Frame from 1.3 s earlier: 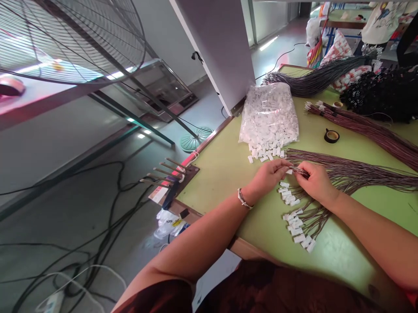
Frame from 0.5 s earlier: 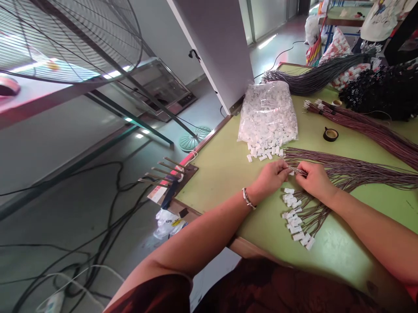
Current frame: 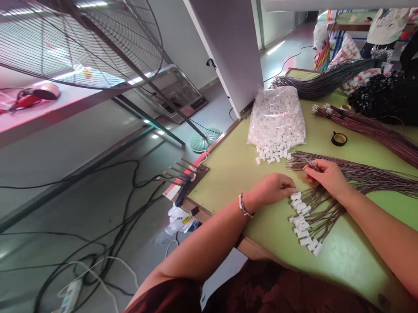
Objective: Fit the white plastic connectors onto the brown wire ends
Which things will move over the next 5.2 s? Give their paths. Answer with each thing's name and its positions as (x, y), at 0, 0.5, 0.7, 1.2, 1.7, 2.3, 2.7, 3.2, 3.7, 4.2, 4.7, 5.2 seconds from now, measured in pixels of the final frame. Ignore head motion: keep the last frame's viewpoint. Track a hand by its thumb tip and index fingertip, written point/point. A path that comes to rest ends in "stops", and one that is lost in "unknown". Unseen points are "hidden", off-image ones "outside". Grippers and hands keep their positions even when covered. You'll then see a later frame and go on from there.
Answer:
white plastic connector: hidden hidden (282, 165) (292, 169) (293, 171) (294, 173) (297, 175) (295, 174) (297, 175) (294, 173) stops
brown wire lead: (312, 166) (308, 166) (311, 166) (309, 169) (309, 171) (308, 174) (307, 176) (306, 174) (306, 175) (307, 172) (307, 171) (305, 175)
left hand: (294, 184)/(292, 188) (273, 162)/(278, 161) (283, 163)/(281, 163) (294, 165)/(289, 169) (298, 174)/(295, 170) (298, 178)/(297, 175) (299, 177)/(299, 177) (301, 176)/(296, 175) (300, 177)/(298, 177) (298, 175)/(296, 175) (303, 175)/(301, 176) (301, 171)/(296, 173)
right hand: (305, 169)/(306, 172) (304, 169)/(306, 173) (305, 170)/(308, 174) (307, 171)/(309, 175) (309, 173)/(306, 173) (306, 176)/(304, 176) (305, 179)/(303, 178) (305, 176)/(305, 178) (305, 178)/(304, 179) (307, 175)/(307, 178) (305, 174)/(308, 178) (307, 179)/(303, 179)

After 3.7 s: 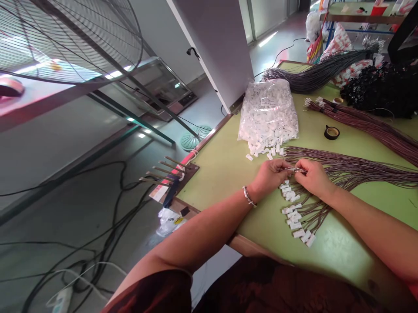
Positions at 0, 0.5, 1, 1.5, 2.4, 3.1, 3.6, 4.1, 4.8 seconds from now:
white plastic connector: (290, 170) (287, 169) (291, 169) (289, 167) (291, 166) (293, 172) (292, 167) (286, 176) (281, 171)
left hand: (292, 172)/(291, 172) (291, 171)/(288, 171) (295, 171)/(294, 172) (293, 167)/(288, 169) (295, 167)/(291, 167) (294, 170)/(291, 171) (296, 167)/(290, 168) (293, 178)/(290, 179) (248, 157)/(251, 155)
right hand: (297, 173)/(296, 174) (300, 170)/(299, 173) (298, 170)/(300, 173) (299, 174)/(295, 175) (300, 169)/(297, 173) (300, 172)/(299, 177) (299, 170)/(300, 174) (298, 162)/(299, 167) (297, 166)/(298, 169)

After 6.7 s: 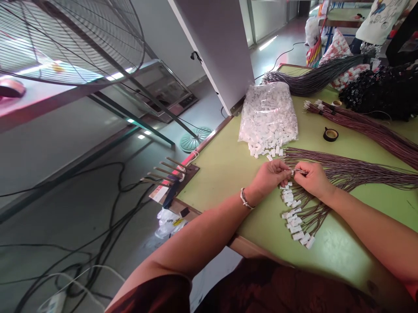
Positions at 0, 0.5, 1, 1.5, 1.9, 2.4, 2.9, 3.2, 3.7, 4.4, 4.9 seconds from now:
white plastic connector: hidden hidden hidden (279, 149) (283, 162) (285, 163) (289, 169) (291, 171) (290, 173) (284, 174) (284, 174)
white plastic connector: hidden hidden hidden hidden hidden hidden hidden hidden hidden (279, 161) (289, 166)
brown wire lead: hidden hidden (300, 160) (300, 161) (297, 165) (297, 166) (300, 169) (301, 172) (300, 171) (296, 179) (296, 179)
left hand: (296, 174)/(289, 173) (296, 173)/(289, 173) (284, 160)/(280, 162) (278, 154)/(279, 154) (284, 162)/(280, 160) (284, 162)/(283, 161) (292, 171)/(289, 170) (295, 173)/(291, 173) (292, 177)/(290, 176) (277, 162)/(281, 161) (292, 168)/(290, 165)
right hand: (298, 175)/(297, 179) (297, 174)/(298, 178) (296, 163)/(297, 166) (296, 164)/(297, 168) (298, 168)/(298, 172) (300, 169)/(299, 172) (299, 172)/(297, 175) (299, 174)/(297, 177) (297, 173)/(300, 177) (301, 169)/(300, 168) (302, 168)/(304, 172)

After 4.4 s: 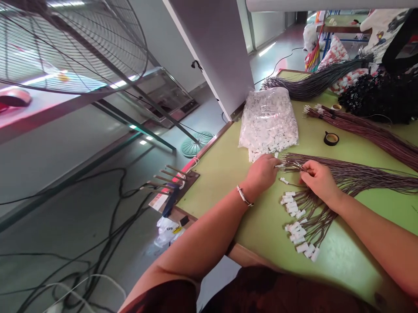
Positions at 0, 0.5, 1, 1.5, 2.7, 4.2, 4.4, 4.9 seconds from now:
white plastic connector: (280, 166) (290, 171) (289, 171) (288, 170) (295, 178) (309, 217) (284, 190) (284, 190)
brown wire lead: (301, 169) (303, 170) (302, 171) (302, 171) (303, 178) (317, 201) hidden hidden
left hand: (278, 167)/(282, 166) (293, 174)/(291, 171) (292, 174)/(290, 170) (291, 173)/(290, 161) (296, 180)/(294, 179) (303, 210)/(308, 213) (271, 167)/(277, 166) (275, 167)/(278, 166)
right hand: (302, 174)/(301, 173) (304, 174)/(306, 177) (304, 175)/(305, 178) (305, 175)/(305, 178) (300, 180)/(300, 183) (304, 164)/(299, 164) (302, 169)/(298, 165) (300, 171)/(295, 166)

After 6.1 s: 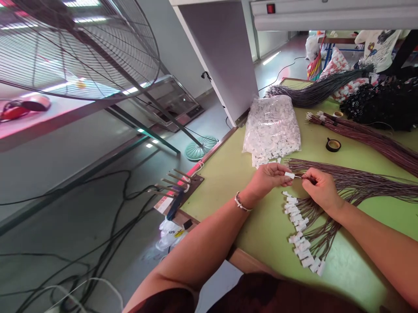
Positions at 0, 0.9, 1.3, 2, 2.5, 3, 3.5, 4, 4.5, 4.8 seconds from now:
white plastic connector: (289, 176) (293, 183) (294, 182) (295, 183) (299, 211) (288, 197) (288, 197) (288, 197) hidden hidden
white plastic connector: hidden hidden hidden hidden hidden (277, 165) (291, 174) (295, 180) (296, 180) (298, 182)
brown wire lead: (302, 177) (304, 183) (304, 181) (304, 182) (312, 203) hidden hidden hidden hidden hidden
brown wire lead: hidden hidden hidden hidden (308, 168) (303, 176) (304, 177) (305, 181) stops
left hand: (294, 179)/(290, 175) (300, 186)/(294, 182) (300, 184)/(293, 180) (296, 185)/(295, 183) (297, 212)/(300, 212) (276, 169)/(279, 171) (290, 174)/(290, 170) (297, 181)/(296, 178) (298, 183)/(295, 180) (296, 185)/(301, 185)
right hand: (305, 181)/(305, 184) (302, 185)/(302, 187) (303, 184)/(304, 187) (303, 184)/(304, 187) (305, 171)/(305, 178) (303, 180)/(303, 182) (306, 180)/(308, 183) (304, 183)/(304, 185) stops

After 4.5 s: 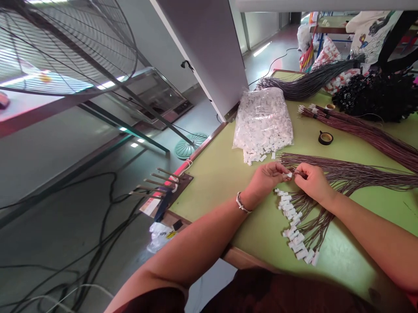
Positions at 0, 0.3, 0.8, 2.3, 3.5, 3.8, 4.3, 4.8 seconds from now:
white plastic connector: (289, 175) (291, 176) (289, 174) (288, 178) (287, 189) (281, 188) stops
white plastic connector: hidden hidden hidden hidden hidden (272, 155) (271, 153) (286, 169)
brown wire lead: (298, 174) (299, 176) (299, 173) (298, 176) (301, 191) (296, 189) stops
left hand: (291, 177)/(288, 175) (289, 179)/(294, 179) (291, 178)/(292, 171) (290, 179)/(294, 179) (291, 192)/(290, 192) (278, 156)/(275, 160) (270, 157)/(273, 157) (286, 169)/(283, 167)
right hand: (297, 176)/(297, 180) (296, 178)/(295, 180) (297, 176)/(298, 178) (298, 179)/(299, 183) (296, 168)/(296, 173) (297, 167)/(291, 167) (298, 174)/(298, 175) (299, 175)/(300, 176)

